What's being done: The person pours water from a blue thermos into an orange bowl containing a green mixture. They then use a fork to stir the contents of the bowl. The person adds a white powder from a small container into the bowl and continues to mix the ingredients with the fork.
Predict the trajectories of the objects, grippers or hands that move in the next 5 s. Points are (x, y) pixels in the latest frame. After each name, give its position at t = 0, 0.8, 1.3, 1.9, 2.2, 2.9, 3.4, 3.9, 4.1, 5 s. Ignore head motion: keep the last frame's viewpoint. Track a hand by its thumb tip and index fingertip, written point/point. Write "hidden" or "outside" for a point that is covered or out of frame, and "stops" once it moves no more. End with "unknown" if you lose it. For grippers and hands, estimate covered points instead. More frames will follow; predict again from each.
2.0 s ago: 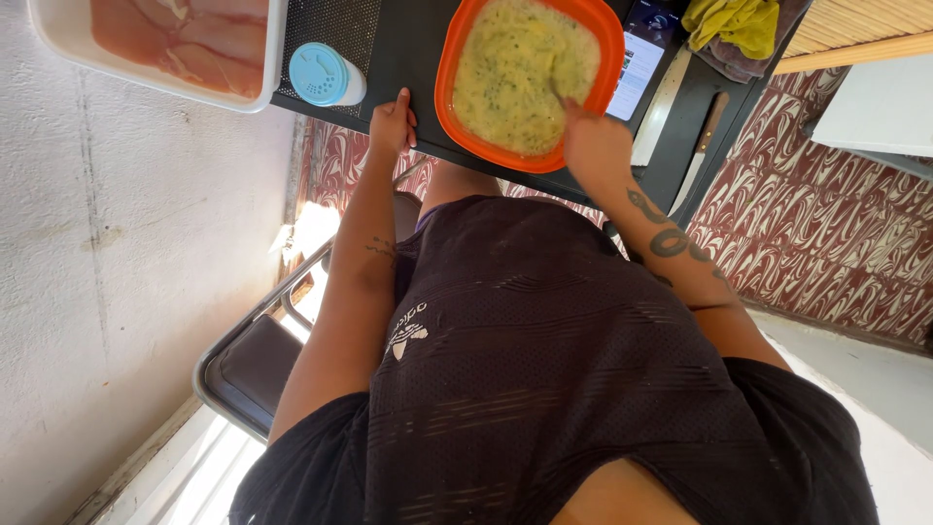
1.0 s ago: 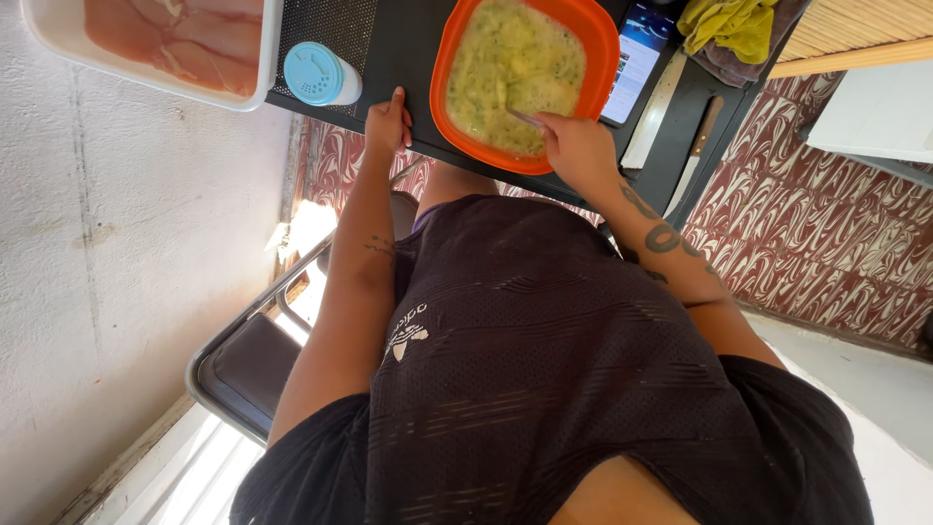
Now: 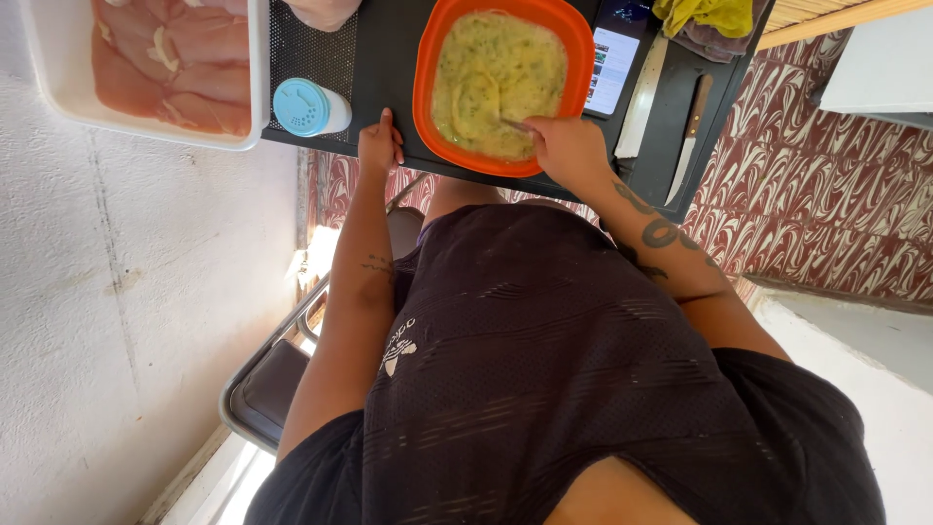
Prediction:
metal fork: (520, 127) (515, 95) (511, 74) (515, 93) (554, 48) (556, 95) (560, 72) (511, 149) (534, 106) (542, 114)

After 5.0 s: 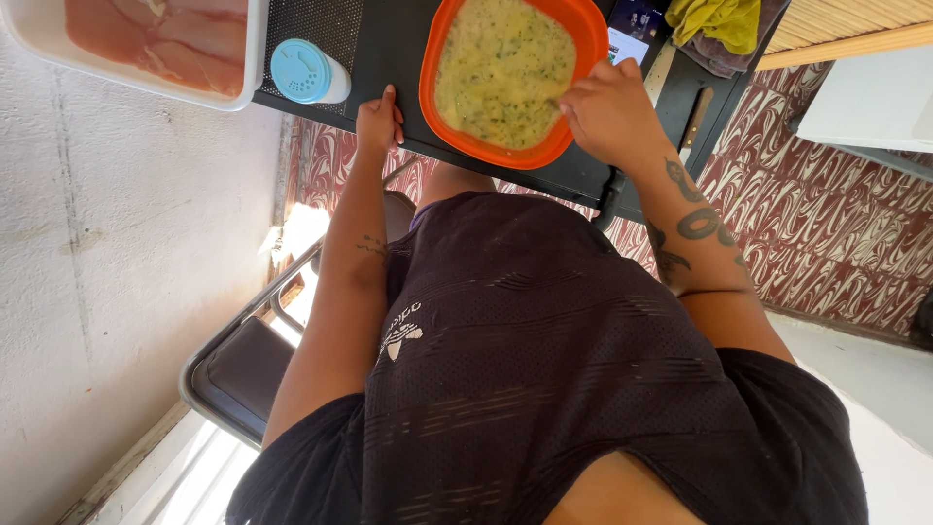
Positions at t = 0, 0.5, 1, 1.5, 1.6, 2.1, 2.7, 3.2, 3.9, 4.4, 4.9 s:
metal fork: (558, 104) (495, 92) (569, 97) (579, 109) (577, 124) (575, 133) (715, 95) (706, 65) stops
white shaker with light blue lid: (309, 73) (309, 73) (309, 73) (309, 73) (309, 73) (309, 73) (309, 73) (309, 73) (309, 73) (319, 72) (534, 125)
left hand: (390, 85)/(399, 123) (390, 86)/(399, 124) (392, 86)/(399, 124) (392, 88)/(402, 120) (393, 89)/(402, 121) (392, 88)/(402, 121) (397, 87)/(405, 124) (396, 94)/(402, 127) (388, 106)/(389, 130) (351, 82)/(283, 58) (560, 179)/(491, 83)
right hand: (565, 105)/(560, 106) (518, 114)/(501, 103) (608, 146)/(596, 132) (604, 171)/(597, 152) (600, 173)/(594, 155) (604, 178)/(595, 163) (699, 128)/(714, 116) (707, 137)/(709, 120) (863, 505)/(802, 463) (674, 210)/(663, 190) (496, 167)/(559, 116)

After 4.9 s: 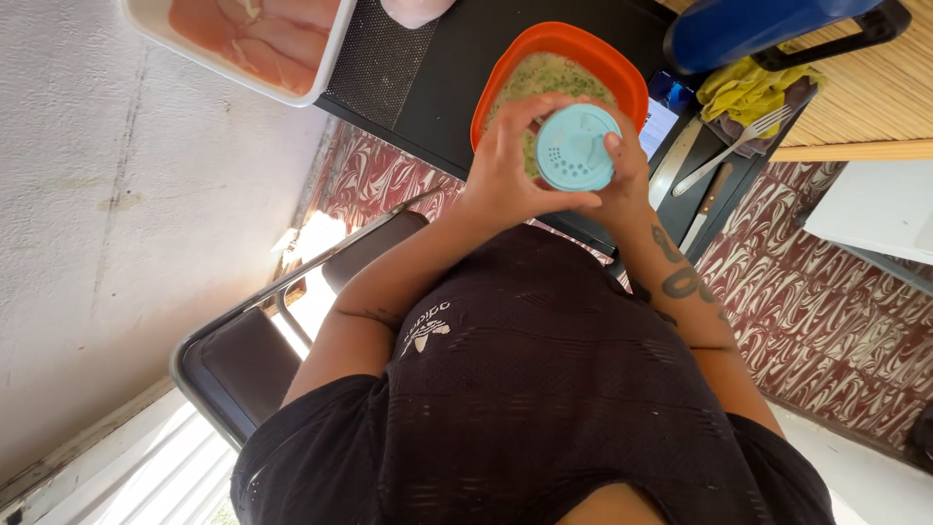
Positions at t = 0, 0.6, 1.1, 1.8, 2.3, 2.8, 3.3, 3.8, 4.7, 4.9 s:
white shaker with light blue lid: (579, 149) (587, 155) (576, 146) (568, 136) (594, 110) (606, 141) (612, 112) (579, 134) (591, 138) (596, 105)
left hand: (598, 198)/(551, 99) (426, 92)/(415, 104) (426, 99)/(413, 110) stops
right hand: (537, 182)/(610, 135) (576, 175)/(576, 115) (571, 180)/(559, 108) (555, 165)/(550, 97) (578, 142)/(582, 71) (589, 165)/(590, 96) (587, 144)/(601, 70) (564, 163)/(567, 92) (585, 155)/(566, 92) (602, 127)/(575, 61)

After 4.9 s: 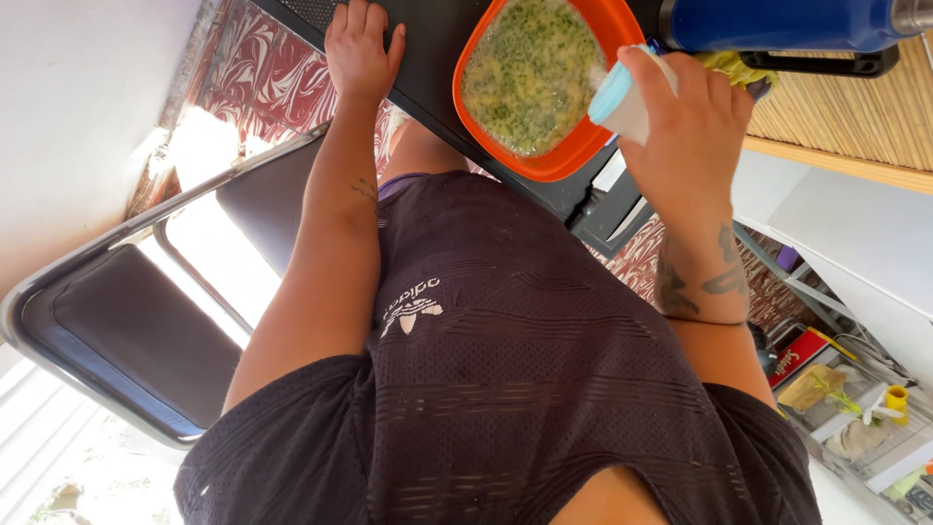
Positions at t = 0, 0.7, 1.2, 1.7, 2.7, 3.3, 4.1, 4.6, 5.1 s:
metal fork: (714, 127) (714, 127) (714, 127) (714, 127) (714, 127) (714, 127) (713, 139) (702, 150) (667, 106)
white shaker with light blue lid: (627, 98) (623, 99) (597, 90) (623, 83) (616, 103) outside outside stops
small knife with wooden handle: (631, 214) (631, 214) (631, 214) (631, 214) (631, 214) (631, 214) (631, 214) (631, 214) (753, 201)
left hand: (402, 28)/(380, 33) (402, 28)/(381, 35) (402, 26)/(380, 34) (401, 25)/(379, 32) (401, 25)/(381, 32) (403, 30)/(386, 35) (414, 26)/(402, 31) stops
right hand: (638, 133)/(638, 54) (631, 131)/(626, 38) (610, 127)/(590, 50) (623, 125)/(618, 42) (589, 139)/(649, 77) outside (671, 145)/(702, 145) (687, 144)/(686, 150) (660, 138)/(655, 121)

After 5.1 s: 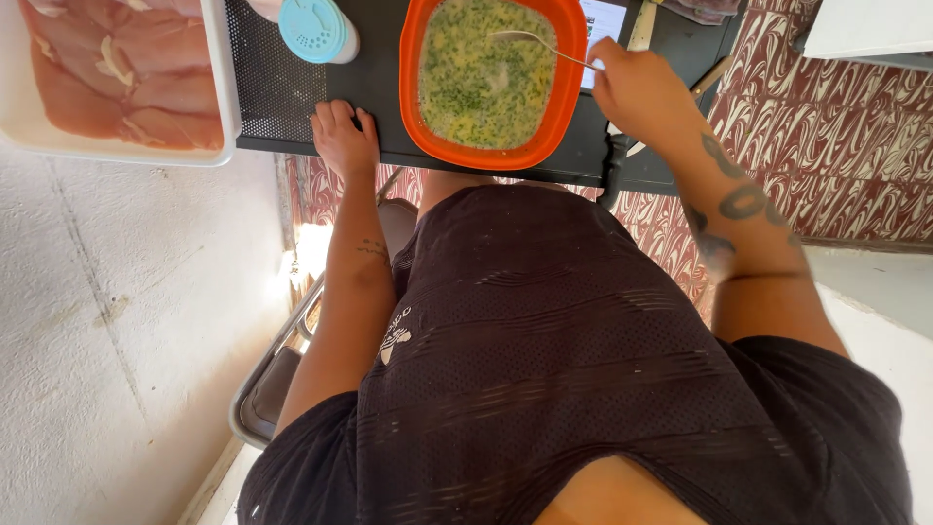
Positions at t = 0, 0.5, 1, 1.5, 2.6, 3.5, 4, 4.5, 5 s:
metal fork: (561, 54) (550, 76) (552, 68) (517, 93) (500, 93) (500, 101) (494, 94) (520, 110) (545, 92)
right hand: (605, 72)/(593, 57) (590, 76)/(577, 84) (594, 87)/(565, 86) (555, 107)/(514, 92) (518, 83)/(490, 80) (525, 93)/(506, 91) (527, 102)/(511, 107) (551, 93)/(530, 102) (570, 76)/(553, 89)

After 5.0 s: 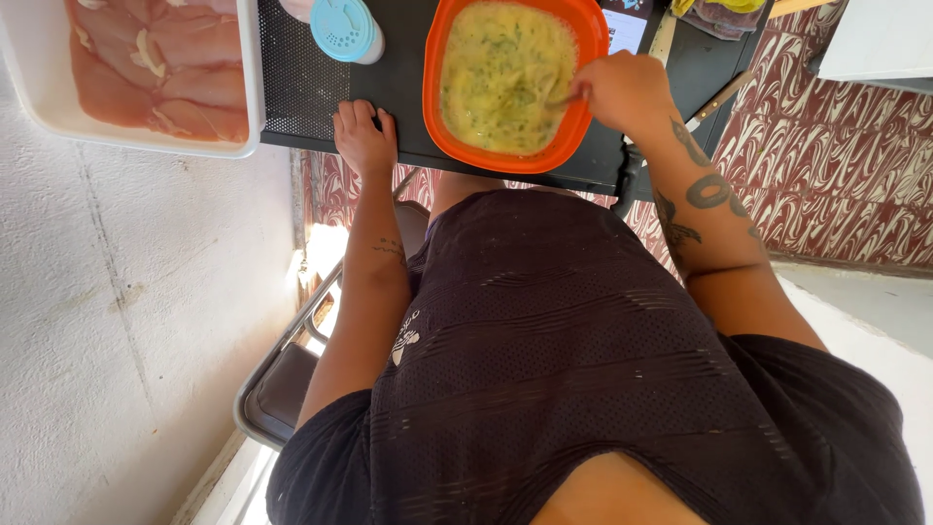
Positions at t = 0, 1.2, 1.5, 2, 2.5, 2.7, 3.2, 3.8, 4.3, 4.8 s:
metal fork: (569, 96) (580, 58) (524, 95) (518, 75) (508, 87) (509, 91) (510, 91) (515, 76) (514, 76) (509, 72)
right hand: (594, 81)/(576, 94) (605, 91)/(592, 75) (544, 99)/(525, 86) (540, 90)/(515, 74) (537, 85)/(512, 75) (533, 90)/(512, 80) (534, 88)/(513, 78) (530, 91)/(514, 82) (532, 89)/(518, 86) (520, 79)/(511, 77)

